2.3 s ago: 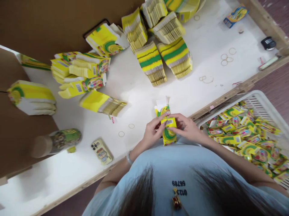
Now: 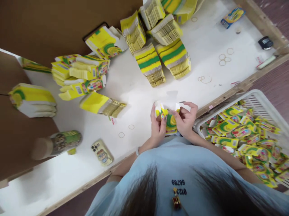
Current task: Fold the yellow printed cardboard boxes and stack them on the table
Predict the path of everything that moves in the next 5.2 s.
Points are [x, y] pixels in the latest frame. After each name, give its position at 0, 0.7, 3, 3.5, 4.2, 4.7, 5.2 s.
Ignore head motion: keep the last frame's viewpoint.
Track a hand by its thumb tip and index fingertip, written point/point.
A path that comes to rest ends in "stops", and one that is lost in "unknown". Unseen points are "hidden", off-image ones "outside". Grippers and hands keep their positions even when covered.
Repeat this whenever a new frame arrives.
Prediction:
yellow printed cardboard box: [168, 118] [171, 132] hidden hidden hidden hidden hidden
yellow printed cardboard box: [163, 125] [163, 125] [177, 115] [171, 118] [172, 133] stops
left hand: [164, 119]/[161, 109] [164, 125]/[170, 116] [176, 131]/[175, 106] [169, 123]/[170, 115] [167, 127]/[170, 120] [166, 124]/[170, 119] [167, 125]/[170, 117]
right hand: [173, 112]/[178, 107] [173, 133]/[168, 123] unknown

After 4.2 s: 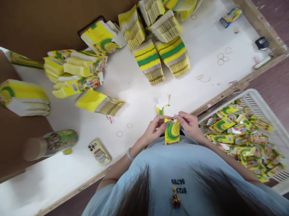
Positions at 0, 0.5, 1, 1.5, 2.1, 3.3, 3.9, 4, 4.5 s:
yellow printed cardboard box: [163, 111] [163, 111] [163, 111] [163, 111] [165, 114] [173, 109] [173, 127] [174, 130] [175, 130]
left hand: [167, 126]/[169, 119] [165, 123]/[169, 118] [166, 123]/[170, 116] [165, 124]/[170, 114] [166, 100]/[160, 90] [175, 118]/[176, 106] [168, 125]/[168, 114] [168, 125]/[170, 118] [169, 123]/[173, 115]
right hand: [176, 117]/[172, 119] [173, 128]/[168, 118] [173, 130]/[170, 117] [176, 131]/[168, 116] unknown

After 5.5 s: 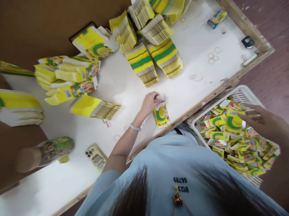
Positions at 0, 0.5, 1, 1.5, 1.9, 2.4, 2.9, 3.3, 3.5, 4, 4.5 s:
yellow printed cardboard box: [219, 124] [242, 122] stops
yellow printed cardboard box: [161, 114] [162, 107] [163, 108] [167, 111] [166, 122] [169, 131] [168, 130] [188, 124] [242, 125] [232, 120] [232, 120]
yellow printed cardboard box: hidden [157, 111] [157, 111] [157, 111] [157, 111] [157, 111] [157, 111] [157, 111] [162, 115] [164, 108] [177, 106]
left hand: [162, 99]/[159, 96] [155, 99]/[158, 105] [159, 106]/[161, 93] [167, 116]/[169, 107] [162, 121]/[156, 107] [160, 123]/[166, 112] [161, 123]/[166, 113] [158, 108]/[160, 101] [160, 99]/[158, 97] [157, 102]/[156, 102] [171, 121]/[171, 106]

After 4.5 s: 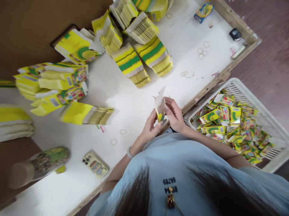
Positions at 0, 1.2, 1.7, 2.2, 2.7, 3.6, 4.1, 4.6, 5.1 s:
yellow printed cardboard box: [160, 110] [160, 133] [162, 133] [188, 133] hidden hidden hidden hidden hidden
bundle of flat yellow-green boxes: [131, 65] [131, 65] [131, 65] [131, 65] [131, 65] [126, 81] [133, 98] [148, 109] [154, 111]
left hand: [164, 122]/[163, 107] [156, 125]/[160, 114] [157, 124]/[159, 114] [166, 120]/[165, 110] [160, 106]/[161, 97] [137, 132]/[136, 125] [127, 110]/[116, 103] [132, 115]/[135, 106] [134, 112]/[137, 109]
right hand: [164, 108]/[157, 99] [166, 133]/[162, 122] [167, 129]/[159, 118] [171, 121]/[166, 119] unknown

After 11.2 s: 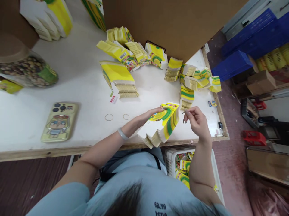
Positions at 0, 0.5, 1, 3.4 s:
bundle of flat yellow-green boxes: hidden [164, 124] [163, 130] [157, 119]
thin rubber band: [184, 111] [184, 120] [188, 112] hidden
right hand: [185, 112]/[185, 115] [187, 118]/[187, 121] [190, 110]/[190, 114] [158, 130]/[170, 101]

